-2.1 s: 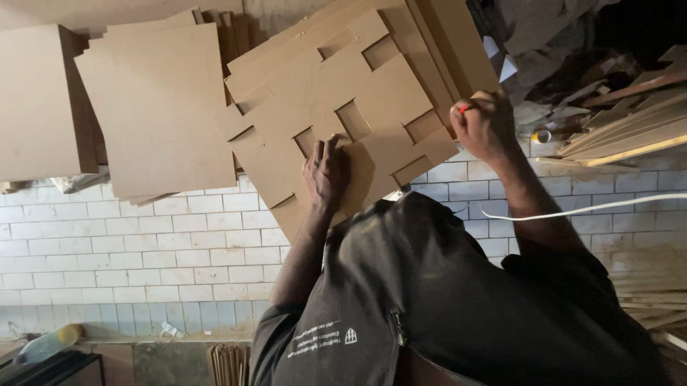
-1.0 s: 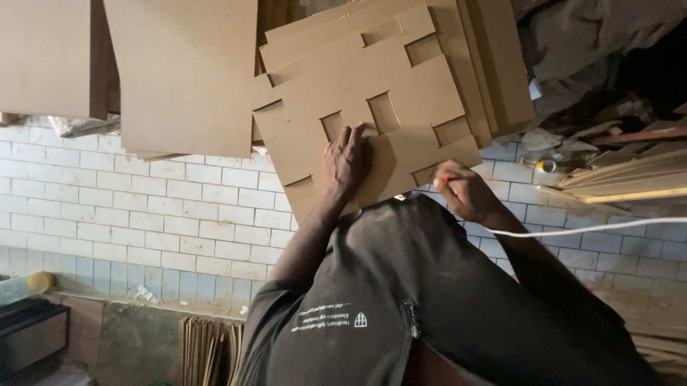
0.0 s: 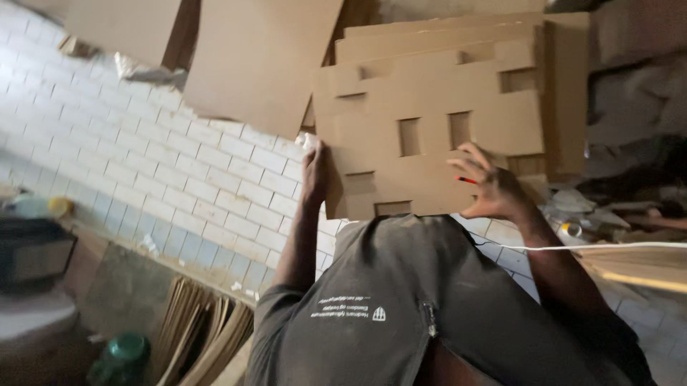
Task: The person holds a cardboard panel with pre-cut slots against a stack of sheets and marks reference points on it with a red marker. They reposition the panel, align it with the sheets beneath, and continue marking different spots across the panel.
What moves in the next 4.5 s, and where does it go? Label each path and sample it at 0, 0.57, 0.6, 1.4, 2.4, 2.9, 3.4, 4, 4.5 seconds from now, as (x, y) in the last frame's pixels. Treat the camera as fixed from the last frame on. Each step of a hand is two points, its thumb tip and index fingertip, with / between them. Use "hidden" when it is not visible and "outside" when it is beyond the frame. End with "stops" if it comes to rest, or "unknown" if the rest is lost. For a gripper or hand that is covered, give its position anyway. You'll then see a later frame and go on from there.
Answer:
slotted cardboard template panel: (432, 129) (454, 125) (454, 125) (434, 122) (428, 83) (436, 87) (443, 80) (424, 99) (431, 123)
red marker: (468, 180) (473, 178) (473, 177) (536, 126) (593, 134) (565, 125) (558, 126) (545, 120) (501, 87)
plain cardboard sheet: (410, 135) (218, 59) (220, 55) (254, 44) stops
plain cardboard sheet: hidden (426, 118) (426, 118) (456, 123) (465, 109) (464, 100) (468, 95) (448, 105) (451, 121)
left hand: (319, 142)/(330, 155) (191, 117)/(210, 111) (188, 116)/(208, 109) (349, 130)/(338, 129) (317, 113)/(300, 116) (324, 105)/(305, 84) (342, 103)/(310, 84) (347, 126)/(326, 122) (360, 139)/(357, 134)
right hand: (461, 212)/(452, 163) (465, 211)/(459, 165) (464, 211)/(460, 165) (499, 137)/(535, 111) (545, 120)/(567, 120) (536, 104)/(575, 87) (531, 99)/(559, 86) (503, 124)/(523, 121) (498, 71)/(492, 91)

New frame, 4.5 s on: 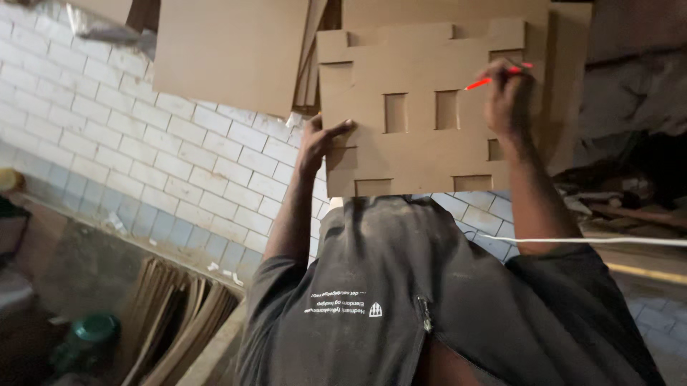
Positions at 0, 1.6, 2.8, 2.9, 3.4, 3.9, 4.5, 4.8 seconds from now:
slotted cardboard template panel: (423, 109) (430, 107) (428, 108) (428, 109) (423, 105) (421, 103) (409, 106) (407, 110)
red marker: (496, 76) (382, 26) (367, 46) (373, 64) (369, 157) (366, 152) (368, 179) (365, 194)
plain cardboard sheet: (444, 109) (405, 112) (402, 113) (401, 115) (399, 112) (394, 110) (383, 111) (381, 115)
left hand: (349, 123)/(345, 117) (364, 122)/(359, 111) (361, 122)/(360, 114) (362, 122)/(360, 115) (357, 121)/(358, 117) (353, 117)/(353, 113) (344, 121)/(346, 119) (341, 123)/(343, 122)
right hand: (496, 60)/(486, 80) (378, 32)/(378, 32) (358, 49)/(362, 49) (363, 69)/(371, 67) (357, 156)/(351, 150) (354, 157)/(354, 160) (360, 185)/(362, 182) (351, 197)/(353, 191)

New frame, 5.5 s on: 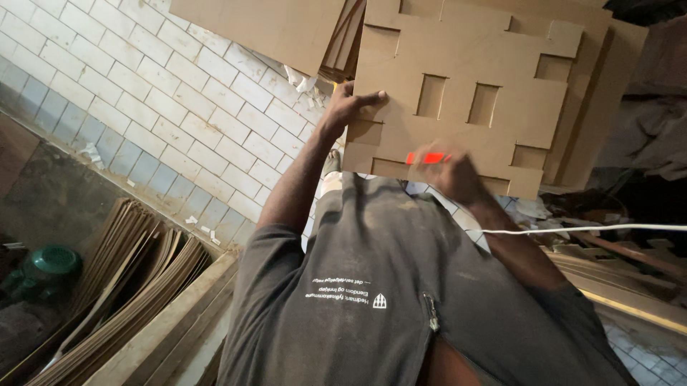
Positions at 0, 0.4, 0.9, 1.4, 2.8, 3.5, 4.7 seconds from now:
slotted cardboard template panel: (459, 96) (456, 94) (458, 93) (451, 91) (446, 91) (451, 90) (445, 96)
red marker: (427, 158) (445, 88) (449, 81) (452, 83) (491, 118) (505, 105) outside
plain cardboard sheet: (433, 96) (425, 94) (429, 93) (425, 90) (469, 98) (474, 97) (469, 103)
left hand: (384, 94)/(383, 92) (380, 94)/(380, 90) (381, 92)/(379, 90) (376, 91)/(374, 86) (436, 125)/(441, 102) (440, 123)/(445, 96) (436, 131)/(440, 97)
right hand: (423, 164)/(423, 164) (434, 78)/(429, 78) (440, 76)/(436, 77) (442, 77)/(443, 94) (486, 110)/(486, 122) (497, 103)/(491, 114) outside/(554, 1)

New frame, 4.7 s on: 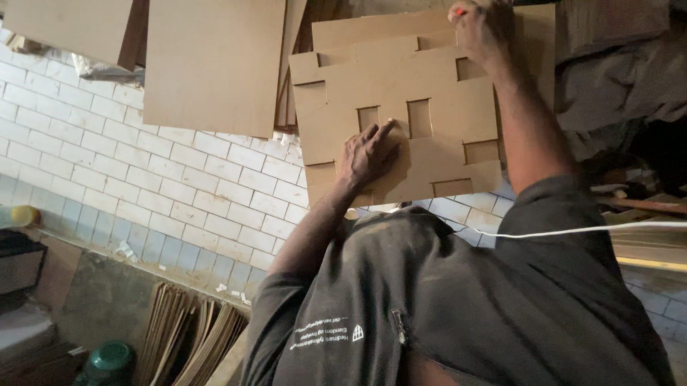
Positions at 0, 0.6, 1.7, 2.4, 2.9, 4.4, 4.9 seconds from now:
slotted cardboard template panel: (395, 118) (390, 118) (389, 113) (395, 113) (397, 114) (426, 109) (436, 108)
red marker: (459, 12) (487, 60) (500, 146) (454, 194) (466, 198) (445, 153) (452, 152)
plain cardboard sheet: (418, 118) (422, 119) (429, 119) (434, 116) (436, 117) (274, 53) (231, 40)
left hand: (398, 150)/(391, 121) (392, 151)/(387, 123) (388, 149)/(384, 117) (396, 149)/(392, 117) (400, 145)/(394, 116) (233, 115)/(247, 113) (228, 104)/(220, 130)
right hand: (454, 5)/(458, 15) (482, 45)/(477, 52) (497, 140)/(494, 143) (443, 195)/(442, 191) (456, 195)/(454, 190) (440, 193)/(433, 145) (446, 198)/(442, 147)

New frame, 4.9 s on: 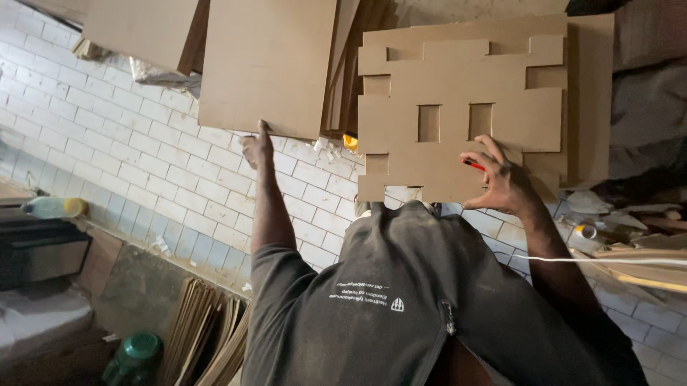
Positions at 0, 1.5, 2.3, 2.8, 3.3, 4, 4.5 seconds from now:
slotted cardboard template panel: (459, 120) (414, 142) (455, 89) (454, 96) (454, 98) (457, 94) (437, 113)
red marker: (474, 164) (515, 160) (587, 133) (567, 143) (561, 140) (557, 140) (543, 119)
plain cardboard sheet: (268, 54) (270, 36) stops
plain cardboard sheet: (479, 116) (448, 146) (493, 116) (484, 117) (483, 118) (488, 114) (464, 115)
left hand: (261, 112)/(251, 136) (339, 131)/(336, 139) (331, 109)/(321, 105) (345, 121)/(317, 100) (349, 120)/(318, 100) (350, 113)/(319, 95) (367, 132)/(346, 135)
right hand: (466, 209)/(464, 159) (486, 164)/(517, 158) (556, 120)/(574, 112) (538, 125)/(558, 121) (533, 128)/(556, 122) (533, 123)/(564, 126) (511, 135)/(539, 133)

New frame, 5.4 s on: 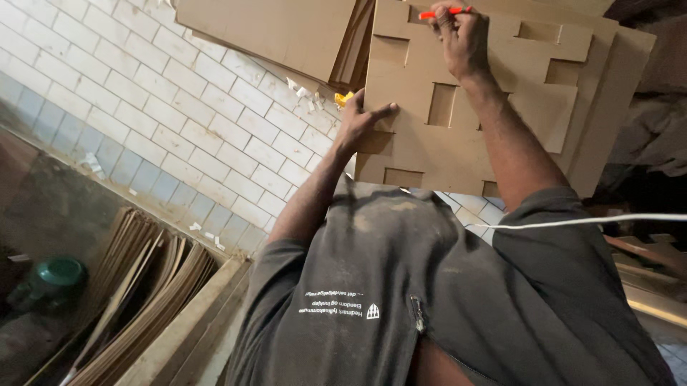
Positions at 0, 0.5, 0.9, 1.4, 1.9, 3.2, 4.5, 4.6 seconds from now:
slotted cardboard template panel: (470, 105) (471, 103) (469, 103) (467, 103) (467, 102) (456, 90) (442, 90) (441, 90)
red marker: (445, 12) (431, 13) outside (400, 41) (406, 43) (371, 141) (380, 168) (386, 167)
plain cardboard sheet: (443, 105) (442, 106) (442, 106) (439, 107) (439, 104) (429, 92) (415, 91) (414, 91)
left hand: (394, 107)/(387, 93) (394, 109)/(387, 92) (394, 108)/(388, 93) (392, 106)/(387, 92) (392, 103)/(386, 89) (380, 93)/(380, 87) (367, 93)/(367, 88) (367, 93)/(365, 88)
right hand: outside/(430, 9) outside/(418, 13) outside (394, 43)/(391, 40) (392, 48)/(396, 45) (365, 146)/(360, 141) (371, 170)/(369, 162) (378, 166)/(378, 162)

